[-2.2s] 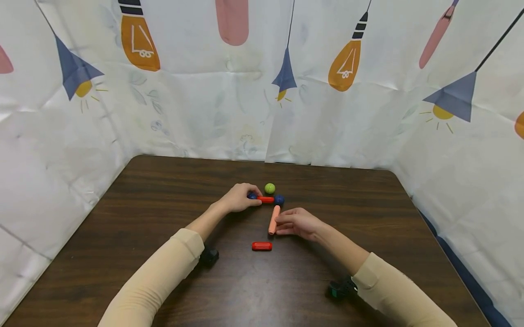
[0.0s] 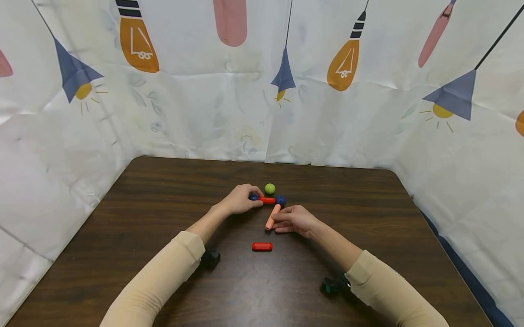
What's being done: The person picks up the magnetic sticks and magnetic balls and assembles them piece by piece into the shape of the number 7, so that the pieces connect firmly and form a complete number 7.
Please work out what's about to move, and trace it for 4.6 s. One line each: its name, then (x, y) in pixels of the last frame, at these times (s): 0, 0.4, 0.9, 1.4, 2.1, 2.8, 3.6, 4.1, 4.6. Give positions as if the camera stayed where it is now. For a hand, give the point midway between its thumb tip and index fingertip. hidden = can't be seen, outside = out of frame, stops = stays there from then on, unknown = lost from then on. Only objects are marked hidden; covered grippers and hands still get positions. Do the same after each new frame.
left hand: (255, 202) (253, 195) (255, 213) (256, 236) (257, 248) (255, 249) (257, 246) (256, 242) (256, 239)

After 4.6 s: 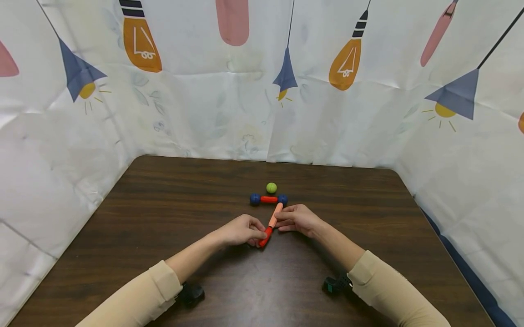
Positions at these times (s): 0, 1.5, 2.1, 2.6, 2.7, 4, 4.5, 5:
left hand: (258, 238) (257, 249) (256, 241) (254, 243) (254, 243) (252, 243) (258, 237) (261, 236)

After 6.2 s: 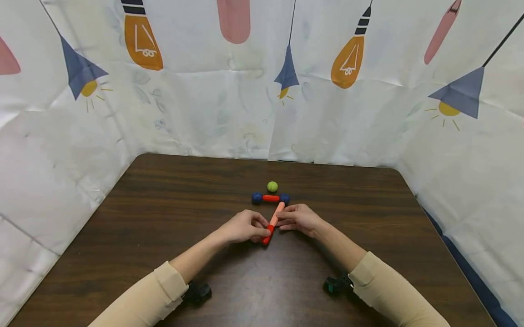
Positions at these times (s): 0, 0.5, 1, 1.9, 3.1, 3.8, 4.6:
green magnetic ball: (273, 186) (273, 186) (273, 186) (273, 187) (268, 184) (264, 189) (259, 214)
left hand: (262, 233) (259, 216) (260, 193) (263, 184) (262, 184) (257, 190) (253, 216)

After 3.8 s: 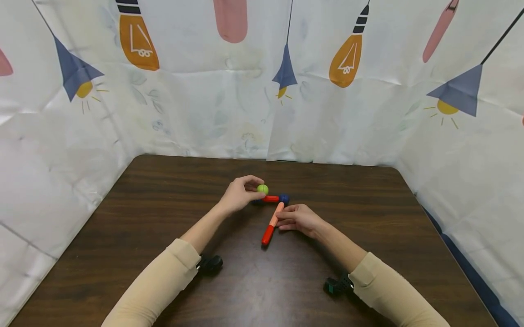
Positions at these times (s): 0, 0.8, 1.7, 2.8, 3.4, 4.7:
green magnetic ball: (263, 190) (258, 215) (253, 237) (258, 247) (259, 248) (262, 252)
left hand: (256, 190) (252, 217) (245, 240) (249, 250) (251, 251) (254, 255)

